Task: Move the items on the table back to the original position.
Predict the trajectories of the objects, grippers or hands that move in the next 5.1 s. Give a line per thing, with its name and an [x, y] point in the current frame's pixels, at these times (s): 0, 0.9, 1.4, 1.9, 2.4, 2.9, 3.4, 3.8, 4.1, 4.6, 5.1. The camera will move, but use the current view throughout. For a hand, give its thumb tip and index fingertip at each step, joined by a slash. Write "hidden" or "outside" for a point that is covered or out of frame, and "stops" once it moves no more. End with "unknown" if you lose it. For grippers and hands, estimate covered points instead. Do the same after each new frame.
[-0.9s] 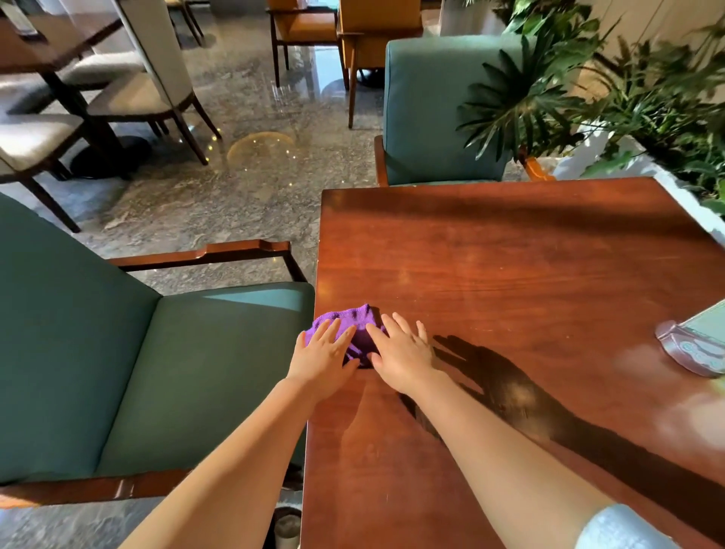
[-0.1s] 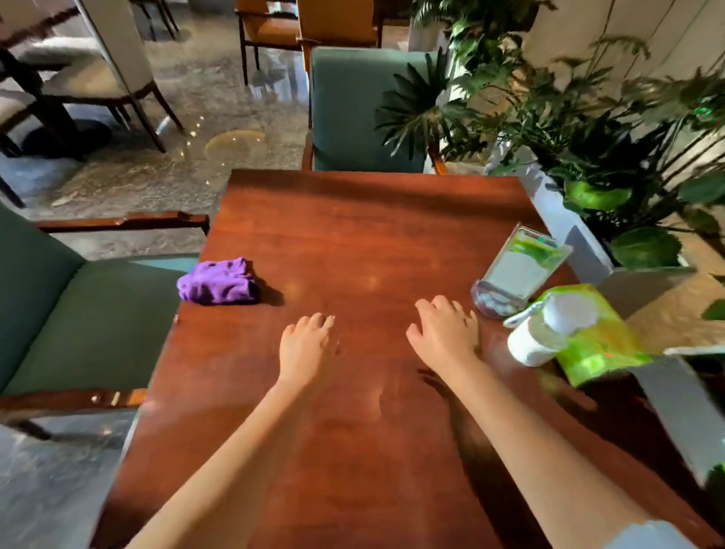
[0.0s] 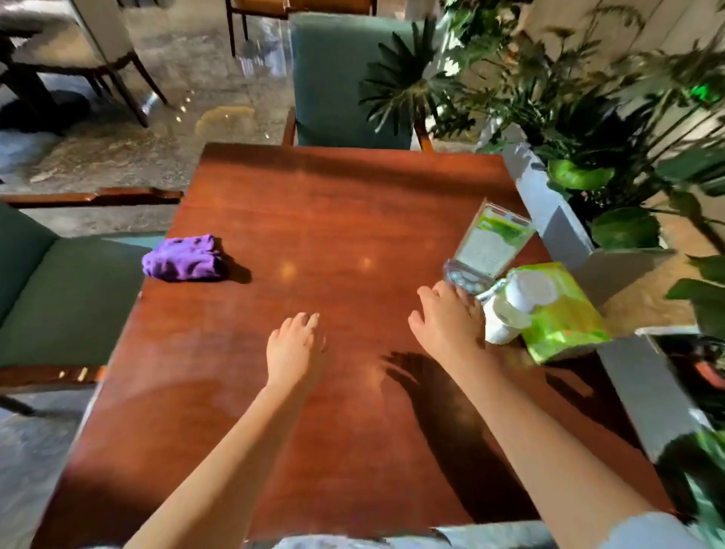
white water bottle: [515, 307] [508, 307] [430, 286] [305, 236] [282, 240] stops
acrylic menu stand with black base: [486, 249] [486, 249] [486, 249] [486, 249] [486, 249] [486, 249] [482, 253] [471, 250] [409, 244] [341, 239] [339, 239]
left hand: [324, 335]/[316, 320] [364, 354]/[342, 323] stops
right hand: [419, 310]/[424, 298] [508, 302]/[509, 263] [431, 294]/[419, 253] [298, 231]/[278, 203] [284, 248]/[266, 219] [343, 234]/[337, 214] [512, 229]/[503, 207] [494, 216]/[488, 213] [427, 202]/[419, 200] [353, 195]/[345, 195] [349, 226]/[342, 188]

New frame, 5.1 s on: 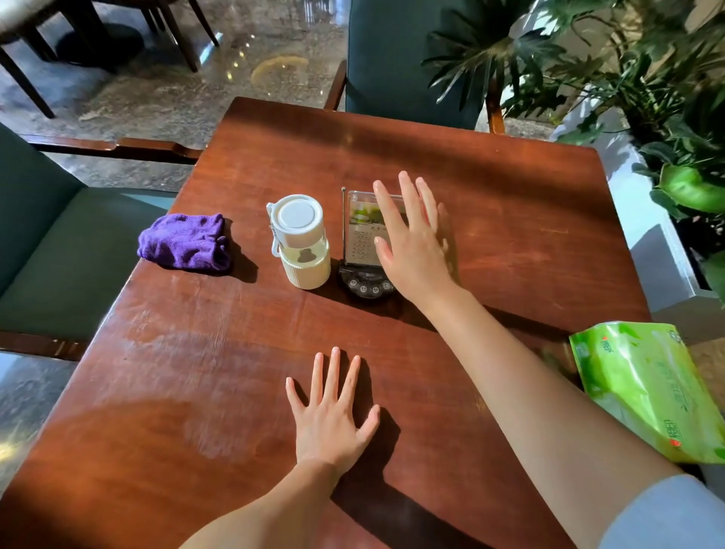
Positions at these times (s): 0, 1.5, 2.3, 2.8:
green tissue pack: [649, 388] [492, 306] [464, 283] [464, 283]
right hand: [383, 239]/[381, 186] [502, 329]/[489, 268] [441, 306]/[448, 246] [437, 305]/[450, 242]

